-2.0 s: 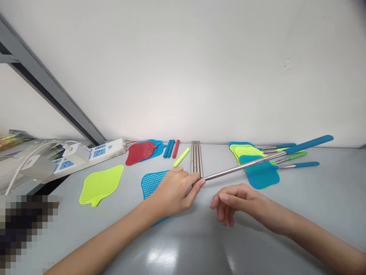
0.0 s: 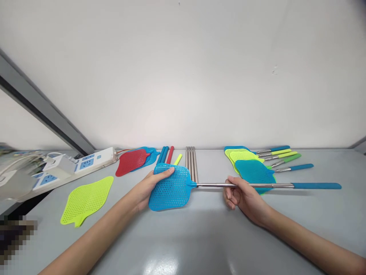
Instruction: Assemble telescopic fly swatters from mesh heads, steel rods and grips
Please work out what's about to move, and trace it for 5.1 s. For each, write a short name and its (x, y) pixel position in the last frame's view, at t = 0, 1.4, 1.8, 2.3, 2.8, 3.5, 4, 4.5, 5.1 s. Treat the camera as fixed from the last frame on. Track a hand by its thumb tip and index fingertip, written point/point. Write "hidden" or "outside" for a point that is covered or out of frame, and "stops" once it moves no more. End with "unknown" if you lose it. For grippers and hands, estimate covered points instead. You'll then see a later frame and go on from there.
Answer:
blue telescopic fly swatter: (236, 186) (246, 190) (247, 188) (255, 188) (261, 186) (251, 190) (214, 189) (224, 192) (216, 190)
left hand: (175, 167)/(179, 170) (186, 188)/(184, 196) (194, 189)/(191, 197) (199, 187)/(198, 192) (205, 185)/(201, 190) (191, 178)/(194, 180) (167, 184)/(166, 183) (171, 185)/(171, 184) (168, 183)/(166, 183)
right hand: (228, 176)/(230, 197) (232, 183)/(240, 215) (232, 184)/(242, 215) (233, 183)/(246, 214) (233, 182)/(246, 210) (229, 180)/(242, 205) (225, 178)/(239, 199) (229, 183)/(245, 204) (227, 178)/(239, 202)

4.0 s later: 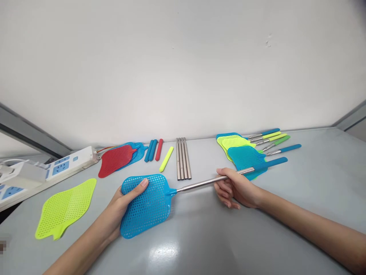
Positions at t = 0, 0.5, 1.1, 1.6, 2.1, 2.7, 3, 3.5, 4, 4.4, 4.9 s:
blue telescopic fly swatter: (206, 183) (216, 184) (208, 183) (204, 180) (202, 178) (204, 180) (206, 183) (205, 189) (197, 192) (197, 194) (197, 197)
left hand: (155, 183)/(154, 182) (160, 183)/(160, 182) (156, 182)/(155, 181) (151, 179)/(153, 180) (149, 179)/(152, 179) (145, 178)/(142, 171) (146, 186)/(148, 175) (173, 217)/(183, 199) (172, 214)/(169, 222) (176, 217)/(174, 224) (176, 216)/(174, 228)
right hand: (217, 169)/(232, 189) (221, 175)/(239, 194) (219, 169)/(233, 193) (235, 156)/(248, 176) (234, 155)/(243, 174) (235, 155)/(244, 174) (235, 156)/(243, 177) (232, 155)/(239, 179) (237, 150)/(230, 155) (248, 145)/(250, 144) (253, 151)/(263, 152)

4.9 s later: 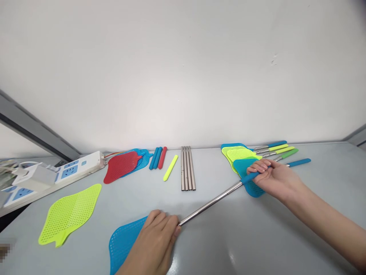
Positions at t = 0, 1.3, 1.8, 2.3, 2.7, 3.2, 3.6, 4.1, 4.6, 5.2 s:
blue telescopic fly swatter: (201, 209) (200, 214) (188, 203) (190, 218) (189, 220) (183, 224) (185, 228) (190, 230) (190, 220) (196, 205)
left hand: (179, 229)/(177, 243) (179, 232)/(172, 247) (169, 223)/(164, 231) (170, 229)/(165, 239) (172, 229)/(166, 244) (167, 231)/(160, 244) (168, 234)/(162, 246) (174, 233)/(169, 247) (175, 225)/(170, 234) (181, 209)/(173, 218)
right hand: (260, 163)/(271, 165) (257, 168)/(270, 177) (249, 152)/(246, 168) (247, 215)/(246, 216) (237, 213)/(233, 211) (227, 220)/(228, 228) (228, 230)/(235, 237) (229, 228)/(238, 245) (228, 216)/(237, 227) (228, 203)/(239, 213)

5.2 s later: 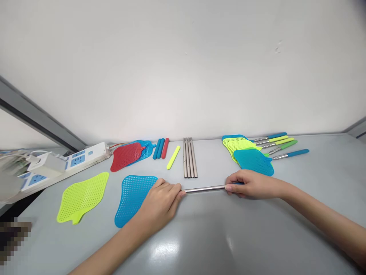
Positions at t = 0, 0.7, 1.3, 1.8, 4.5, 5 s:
left hand: (184, 193)/(177, 202) (184, 193)/(177, 202) (183, 190)/(174, 202) (181, 193)/(172, 208) stops
right hand: (228, 188)/(237, 196) (227, 189)/(236, 197) (223, 185)/(224, 190) (219, 191)/(218, 196) unknown

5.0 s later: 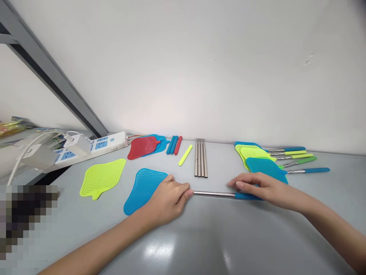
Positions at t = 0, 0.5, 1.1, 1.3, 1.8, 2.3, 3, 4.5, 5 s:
blue telescopic fly swatter: (205, 193) (205, 194) (203, 197) (202, 197) (205, 203) (208, 208) (209, 209) (214, 221) (202, 193)
left hand: (192, 191)/(182, 202) (193, 193)/(184, 202) (193, 195)/(183, 207) (192, 195)/(182, 208) (198, 202)/(187, 216) (198, 207)/(190, 219) (202, 207)/(188, 208) (206, 220)/(195, 226) (193, 192)/(183, 200)
right hand: (237, 183)/(230, 190) (231, 197)/(239, 209) (227, 198)/(231, 209) (226, 199)/(228, 209) (225, 203)/(232, 214) (224, 211)/(228, 220) (234, 214)/(225, 230) (225, 232)/(226, 247) (233, 200)/(233, 211)

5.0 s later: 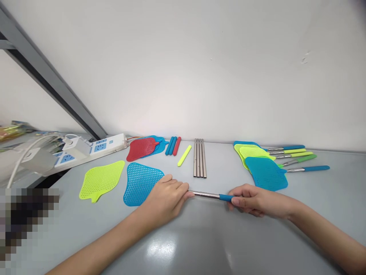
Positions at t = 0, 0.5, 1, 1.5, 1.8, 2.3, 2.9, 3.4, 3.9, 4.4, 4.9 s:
blue telescopic fly swatter: (201, 194) (201, 200) (202, 203) (201, 194) (200, 192) (200, 187) (202, 188) (202, 189) (198, 192) (198, 195) (201, 202)
left hand: (192, 192)/(182, 201) (193, 196)/(182, 210) (195, 198)/(186, 212) (194, 192)/(184, 202) (193, 190)/(184, 200) (192, 190)/(185, 198) (190, 192)/(182, 202) (190, 192)/(182, 204) (186, 192)/(174, 204) (187, 193)/(175, 206) (194, 201)/(183, 217)
right hand: (232, 200)/(232, 211) (227, 205)/(226, 213) (225, 209)/(221, 214) (230, 189)/(239, 206) (233, 190)/(228, 202) (236, 180)/(235, 192) (241, 172)/(258, 190) (240, 172)/(261, 186) (240, 174)/(259, 187) (236, 181)/(255, 193) (232, 188)/(252, 198)

